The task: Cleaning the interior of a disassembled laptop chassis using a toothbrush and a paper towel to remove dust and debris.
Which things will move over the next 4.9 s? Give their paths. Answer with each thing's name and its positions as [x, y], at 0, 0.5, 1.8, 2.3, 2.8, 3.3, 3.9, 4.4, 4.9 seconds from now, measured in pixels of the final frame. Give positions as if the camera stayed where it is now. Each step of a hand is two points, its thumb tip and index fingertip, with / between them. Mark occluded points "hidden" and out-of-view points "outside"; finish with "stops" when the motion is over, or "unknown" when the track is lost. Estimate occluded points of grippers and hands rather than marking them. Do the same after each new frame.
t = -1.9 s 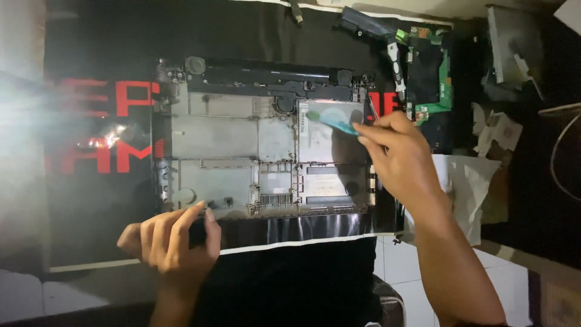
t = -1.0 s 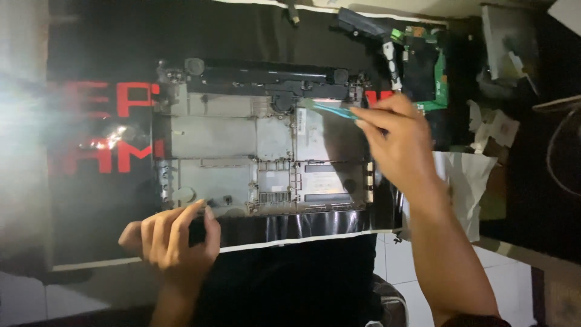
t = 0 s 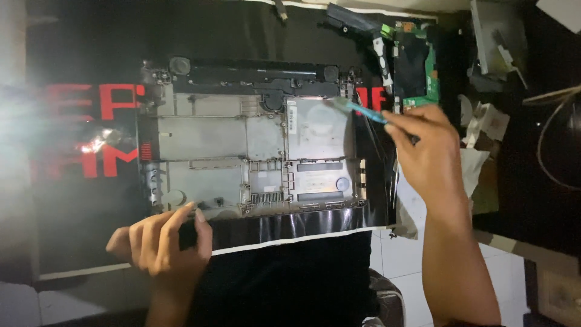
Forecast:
blue toothbrush: [373, 115] [363, 131] [375, 118] [375, 149] [368, 158] [354, 145] [350, 144] [334, 152] [336, 143]
right hand: [389, 130]/[385, 113] [379, 146]/[377, 128] [390, 137]/[387, 120] [395, 168]/[394, 150] [389, 167]/[380, 156] [377, 156]/[369, 141] [373, 154]/[363, 139] [352, 160]/[342, 148] [353, 154]/[345, 139]

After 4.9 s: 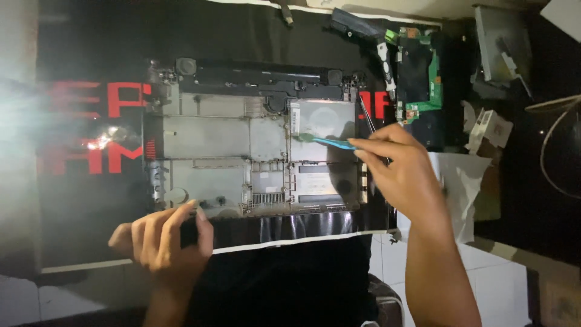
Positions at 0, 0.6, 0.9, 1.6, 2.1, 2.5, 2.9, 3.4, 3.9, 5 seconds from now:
blue toothbrush: [342, 144] [347, 137] [343, 139] [348, 138] [348, 147] [341, 151] [357, 151] [386, 168] [481, 221] [479, 233]
left hand: [193, 211]/[193, 205] [193, 210]/[193, 205] [192, 211]/[191, 202] [188, 212]/[188, 204] [188, 213]/[188, 206] [190, 210]/[191, 204] [193, 210]/[191, 203] [190, 207]/[188, 203] [406, 260]/[411, 220] [486, 214]/[466, 185]
right hand: [359, 156]/[351, 141] [366, 149]/[360, 135] [362, 151]/[355, 136] [364, 152]/[359, 136] [361, 164]/[358, 146] [358, 166]/[351, 151] [374, 167]/[369, 150] [399, 186]/[392, 170] [486, 244]/[492, 225] [488, 255]/[487, 238]

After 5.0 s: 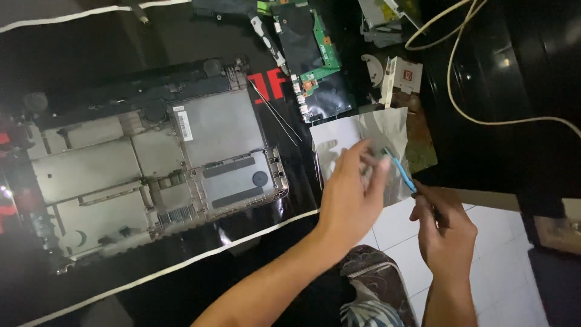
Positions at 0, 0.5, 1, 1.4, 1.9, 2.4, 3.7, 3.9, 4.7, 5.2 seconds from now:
blue toothbrush: [409, 183] [403, 176] [409, 176] [408, 169] [393, 167] [392, 168] [402, 172] [413, 175] stops
left hand: [386, 167]/[368, 142] [381, 138]/[371, 144] [379, 152]/[369, 161] [253, 171]/[234, 129] [219, 166]/[196, 127] [218, 162]/[205, 126] [254, 166]/[241, 111] [343, 168]/[338, 160] [363, 150]/[349, 152] [370, 150]/[374, 147]
right hand: [422, 204]/[417, 187] [411, 193]/[407, 178] [421, 195]/[419, 179] [420, 191]/[420, 177] [404, 190]/[402, 172] [402, 189]/[401, 173] [413, 193]/[413, 176] [421, 198]/[423, 183] [417, 197]/[417, 184] [417, 198]/[416, 188]

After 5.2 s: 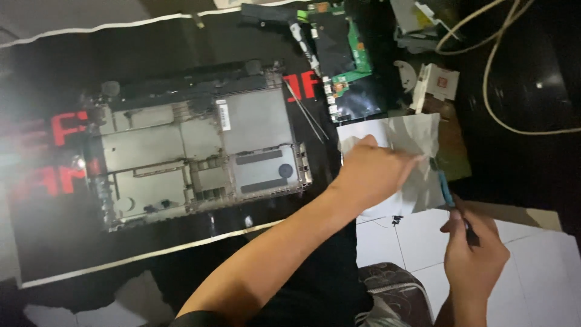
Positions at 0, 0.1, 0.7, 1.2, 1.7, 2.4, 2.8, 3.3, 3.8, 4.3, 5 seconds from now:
blue toothbrush: [448, 195] [447, 194] [442, 187] [440, 186] [436, 187] [438, 190] [439, 190] [438, 189] [439, 188] [439, 188] [451, 198]
left hand: [408, 164]/[412, 162] [391, 165]/[418, 135] [251, 173]/[227, 131] [255, 146]/[240, 110] [255, 158]/[258, 125] [235, 176]/[249, 141] [241, 175]/[261, 142] [242, 169]/[262, 139] [249, 171]/[268, 140] [288, 163]/[301, 139] [414, 158]/[404, 158]
right hand: [455, 220]/[455, 209] [456, 220]/[453, 212] [450, 212]/[451, 199] [449, 212]/[448, 196] [443, 211]/[445, 196] [444, 213]/[446, 199] [447, 214]/[447, 199] [445, 213]/[445, 196] [447, 209]/[450, 196] [448, 209]/[450, 194] [455, 218]/[447, 225]

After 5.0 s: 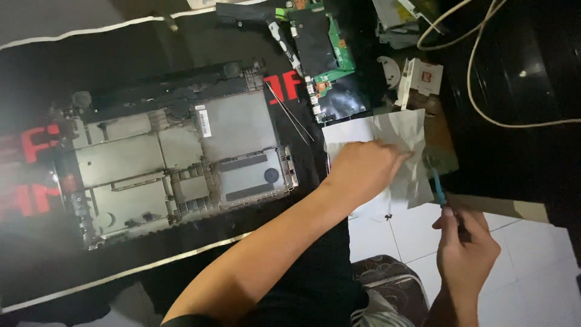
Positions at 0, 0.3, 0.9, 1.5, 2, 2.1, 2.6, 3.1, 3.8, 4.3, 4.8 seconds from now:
blue toothbrush: [441, 196] [438, 196] [434, 196] [461, 226] [460, 206] [458, 201] [452, 191] [430, 192] [449, 202] [456, 215] [458, 189]
left hand: [403, 158]/[393, 157] [396, 160]/[398, 151] [384, 155]/[406, 124] [373, 237]/[369, 233] [358, 221]/[364, 235] [362, 219]/[366, 233] [376, 199]/[376, 217] [389, 190]/[390, 202] [374, 211]/[369, 220] [392, 249]/[388, 222] [390, 183]/[397, 137]
right hand: [446, 217]/[438, 224] [445, 215]/[443, 208] [442, 216]/[442, 205] [444, 223]/[458, 218] [439, 203]/[443, 199] [437, 197]/[441, 192] [435, 186]/[439, 183] [410, 190]/[414, 186] [428, 198]/[429, 194] [443, 219]/[454, 219] [461, 214]/[456, 211]

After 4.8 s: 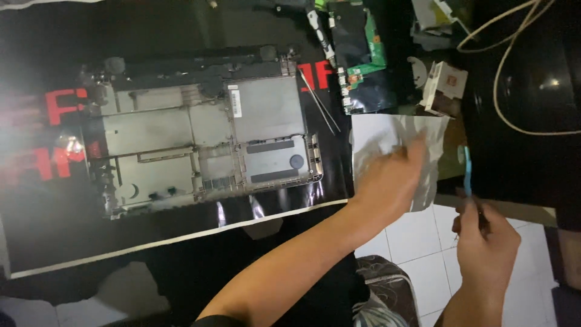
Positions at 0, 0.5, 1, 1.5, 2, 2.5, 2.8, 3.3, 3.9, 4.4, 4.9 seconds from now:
blue toothbrush: [468, 185] [429, 185] [314, 180] [290, 188] [290, 182] [281, 181] [284, 180] [272, 190] [269, 187] [263, 180] [261, 177]
left hand: [405, 175]/[417, 131] [364, 241]/[387, 218] [203, 212]/[201, 216] [202, 206]/[195, 208] [203, 206]/[194, 209] stops
right hand: [470, 209]/[464, 206] [435, 208]/[441, 195] [344, 186]/[318, 175] [315, 191]/[298, 184] [317, 190]/[297, 179] [314, 190]/[284, 176] [319, 185]/[288, 178] [301, 205]/[275, 186] [291, 206]/[271, 183] [300, 196]/[267, 175] [297, 186]/[266, 172]

